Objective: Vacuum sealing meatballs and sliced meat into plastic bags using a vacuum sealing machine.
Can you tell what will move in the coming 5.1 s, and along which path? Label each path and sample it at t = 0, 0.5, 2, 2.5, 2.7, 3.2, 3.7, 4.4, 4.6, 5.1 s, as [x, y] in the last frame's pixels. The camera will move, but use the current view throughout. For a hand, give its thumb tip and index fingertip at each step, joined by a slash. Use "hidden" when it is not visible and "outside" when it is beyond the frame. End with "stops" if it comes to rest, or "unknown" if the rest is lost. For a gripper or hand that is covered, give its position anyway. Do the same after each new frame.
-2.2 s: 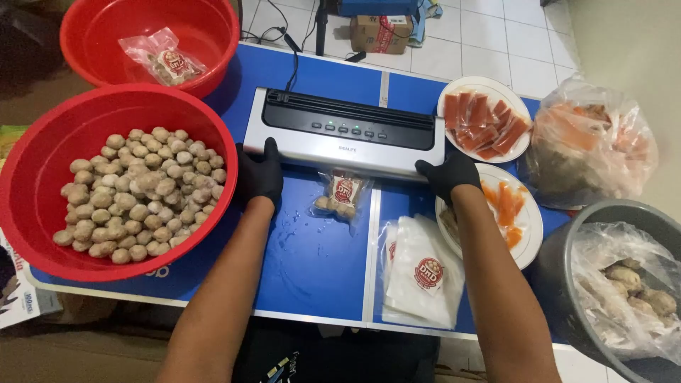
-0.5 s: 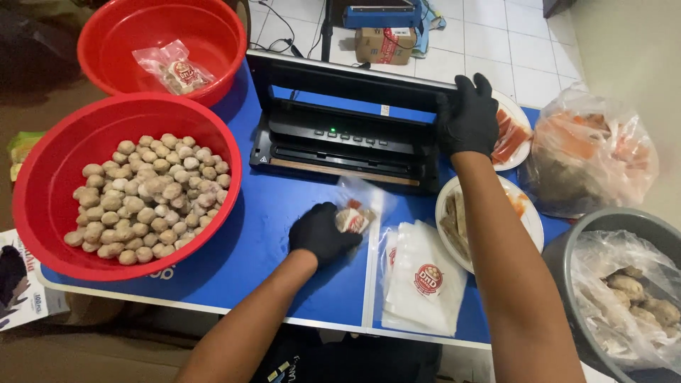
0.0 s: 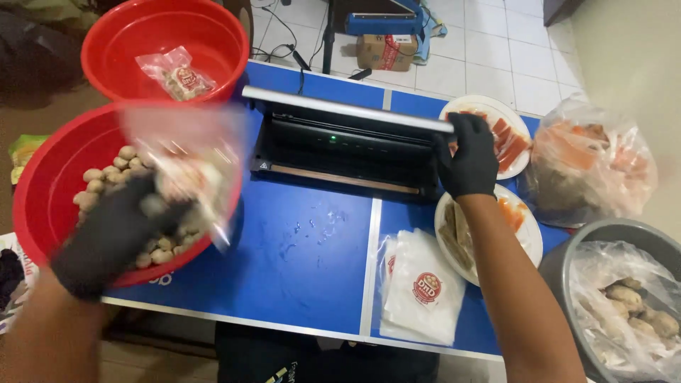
silver and black vacuum sealer: [347, 136] [347, 148] [352, 152] [352, 152] [352, 152] [350, 148] [358, 133] [359, 129] [352, 133] [352, 133]
sealed bag of meatballs with red logo: [186, 170] [171, 71] stops
clear plastic bag with red logo: [422, 285] [422, 285] [422, 285] [422, 285] [422, 285] [422, 285] [422, 285] [430, 270] [472, 266] [379, 269]
left hand: [192, 193]/[203, 182] [137, 73]/[151, 78] [337, 291]/[343, 269] [346, 250]/[342, 225] [354, 199]/[355, 168] [339, 172]/[353, 153] [366, 85]/[372, 73] [384, 94]/[380, 56] [395, 167]/[399, 144] [369, 240]/[388, 245]
right hand: [438, 138]/[450, 117] [427, 179]/[437, 156] [397, 326]/[416, 284] [417, 314]/[411, 290] [416, 313]/[412, 288] [420, 310]/[415, 285] [421, 307]/[414, 284] [434, 304]/[429, 282] [474, 301]/[472, 284] [405, 310]/[380, 292]

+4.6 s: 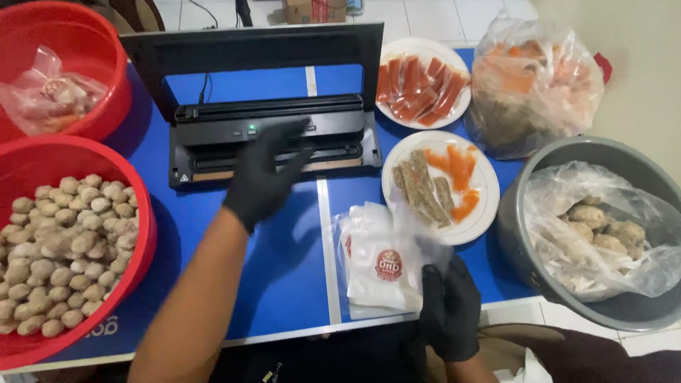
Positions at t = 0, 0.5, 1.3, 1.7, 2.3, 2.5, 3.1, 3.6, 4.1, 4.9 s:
clear plastic bag with red logo: [418, 236] [322, 266] [269, 268] [250, 269] [253, 295] [237, 301] [242, 274] [217, 270] [131, 306] [24, 340]
left hand: [308, 153]/[308, 124] [296, 241]/[326, 238] [272, 271]/[254, 285] [249, 278]/[238, 265] [237, 287]/[246, 272] [225, 295]/[224, 267] [200, 279]/[213, 279] [160, 334]/[212, 251] [9, 359]/[79, 255] outside
right hand: [427, 272]/[424, 254] [361, 298]/[327, 289] [290, 302]/[280, 267] [269, 297]/[267, 242] [241, 311]/[257, 306] [231, 302]/[232, 301] [263, 287]/[238, 276] [267, 293]/[245, 279] [196, 359]/[163, 337] [59, 370]/[43, 345]

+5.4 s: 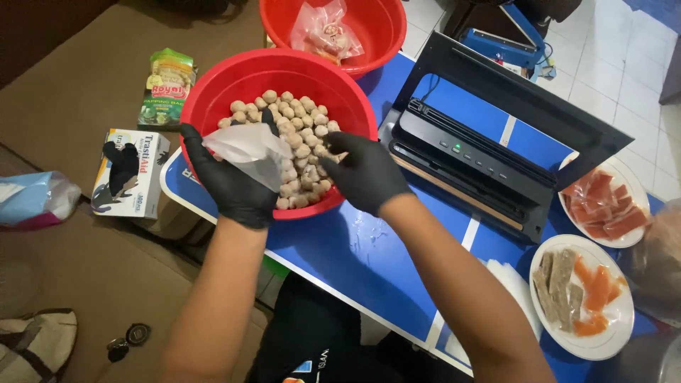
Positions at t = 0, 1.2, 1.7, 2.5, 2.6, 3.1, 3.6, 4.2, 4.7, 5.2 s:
clear plastic bag with red logo: [253, 152] [248, 149] [250, 148] [254, 151] [251, 149] [263, 147] [264, 148] [273, 155] [288, 139] [280, 147]
handful of small meatballs: hidden [332, 126] [331, 125] [335, 126] [331, 133] [323, 152] [316, 144] hidden hidden hidden
left hand: [175, 120]/[225, 109] [164, 102]/[222, 88] [174, 113]/[220, 88] [168, 113]/[218, 94] [165, 112]/[220, 91] [195, 127]/[240, 104] [200, 128]/[245, 103] [195, 128]/[246, 103] [220, 112]/[265, 95] [203, 120]/[255, 99]
right hand: [322, 161]/[327, 140] [315, 106]/[319, 110] [311, 128]/[319, 123] [336, 110]/[321, 111] [329, 123]/[321, 118] [297, 158]/[303, 125] [304, 152]/[296, 117] [312, 155]/[310, 136] [323, 151]/[324, 125] [332, 134]/[334, 99]

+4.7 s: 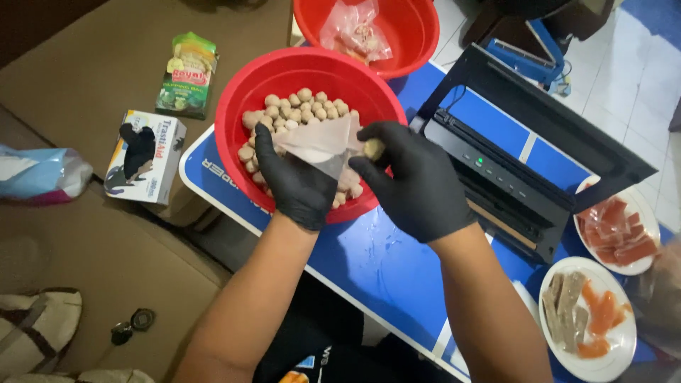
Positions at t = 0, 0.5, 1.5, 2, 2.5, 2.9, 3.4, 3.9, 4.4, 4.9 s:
clear plastic bag with red logo: [317, 146] [310, 154] [302, 152] [356, 180] [469, 276] [496, 276] [525, 311] [511, 273] [587, 324] [592, 351]
handful of small meatballs: hidden hidden hidden [336, 162] [440, 271] [462, 273] [484, 295] [471, 267] [536, 312] [547, 329]
left hand: [254, 115]/[297, 99] [239, 123]/[289, 103] [237, 129]/[279, 100] [312, 160]/[333, 124] [434, 280]/[447, 257] [485, 301]/[479, 270] [508, 329]/[510, 316] [470, 280]/[486, 268] [541, 329]/[543, 313] [543, 338]/[552, 324]
right hand: [356, 163]/[359, 137] [367, 147]/[373, 113] [349, 186]/[357, 171] [411, 187]/[434, 154] [526, 245]/[540, 217] [574, 305]/[575, 287] [571, 345]/[597, 335] outside outside outside

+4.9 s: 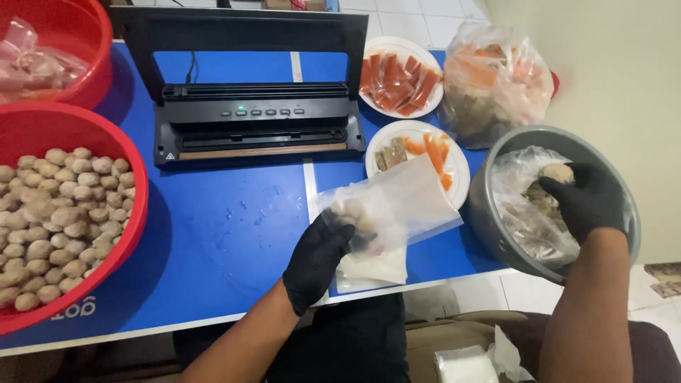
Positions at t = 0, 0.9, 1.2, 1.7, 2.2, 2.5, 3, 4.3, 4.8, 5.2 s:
clear plastic bag with red logo: [392, 206] [349, 214] [328, 218] [320, 225] [323, 221] [315, 221] [312, 216] [296, 214] [285, 221] [291, 220]
handful of small meatballs: [353, 216] [304, 216] [285, 225] [282, 238] [288, 234] [286, 241] [272, 230] [263, 236] [253, 229] [268, 235]
large meatball: [555, 176] [424, 206] [393, 203] [337, 218] [322, 233] [310, 235] [309, 223] [287, 219] [284, 221] [292, 227]
left hand: [352, 227]/[357, 209] [310, 225]/[307, 206] [295, 235]/[291, 216] [293, 244]/[294, 224] [287, 228]/[301, 220] [277, 216]/[287, 222] [301, 233]/[299, 221] [263, 220]/[280, 215] [273, 234]/[276, 225] [260, 223]/[276, 229]
right hand: [537, 181]/[562, 168] [432, 214]/[421, 182] [408, 201]/[387, 181] [378, 206]/[371, 200] [332, 241]/[334, 217] [324, 230]/[315, 212] [332, 233]/[338, 195] [316, 215]/[317, 209] [307, 225]/[302, 212] [308, 225]/[306, 205]

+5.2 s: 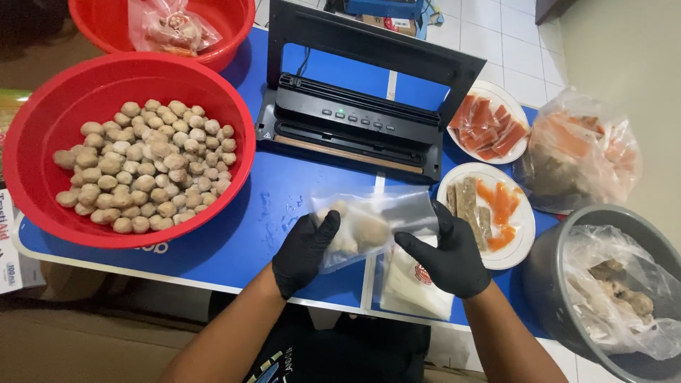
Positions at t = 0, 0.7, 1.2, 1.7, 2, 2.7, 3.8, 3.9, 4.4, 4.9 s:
clear plastic bag with red logo: [372, 224] [379, 229] [376, 232] [372, 238] [373, 236] [373, 235] [360, 222] [350, 212] [355, 216] [369, 224]
handful of small meatballs: [340, 232] [346, 232] [341, 230] [342, 248] [344, 251] [341, 250] hidden hidden hidden hidden
large meatball: [371, 231] [376, 233] [368, 232] [360, 240] [363, 237] [353, 236] [347, 220] [340, 214] [345, 220] [358, 227]
grey-brown wrapped food strip: hidden hidden hidden hidden hidden hidden [461, 197] [461, 197] [457, 216] [475, 217]
left hand: [339, 218]/[347, 228] [365, 245]/[360, 242] [359, 222]/[366, 231] [342, 218]/[351, 235] [347, 214]/[358, 231] [335, 204]/[353, 225] [352, 225]/[348, 210] [341, 215]/[336, 203] [339, 226]/[344, 207] [350, 237]/[353, 215]
right hand: [395, 235]/[398, 216] [394, 228]/[403, 227] [384, 244]/[393, 232] [389, 241]/[383, 245] [395, 236]/[399, 255] [390, 249]/[394, 265] [437, 219]/[436, 213] [469, 210]/[470, 204] [466, 208]/[473, 196] [474, 232]/[476, 201]

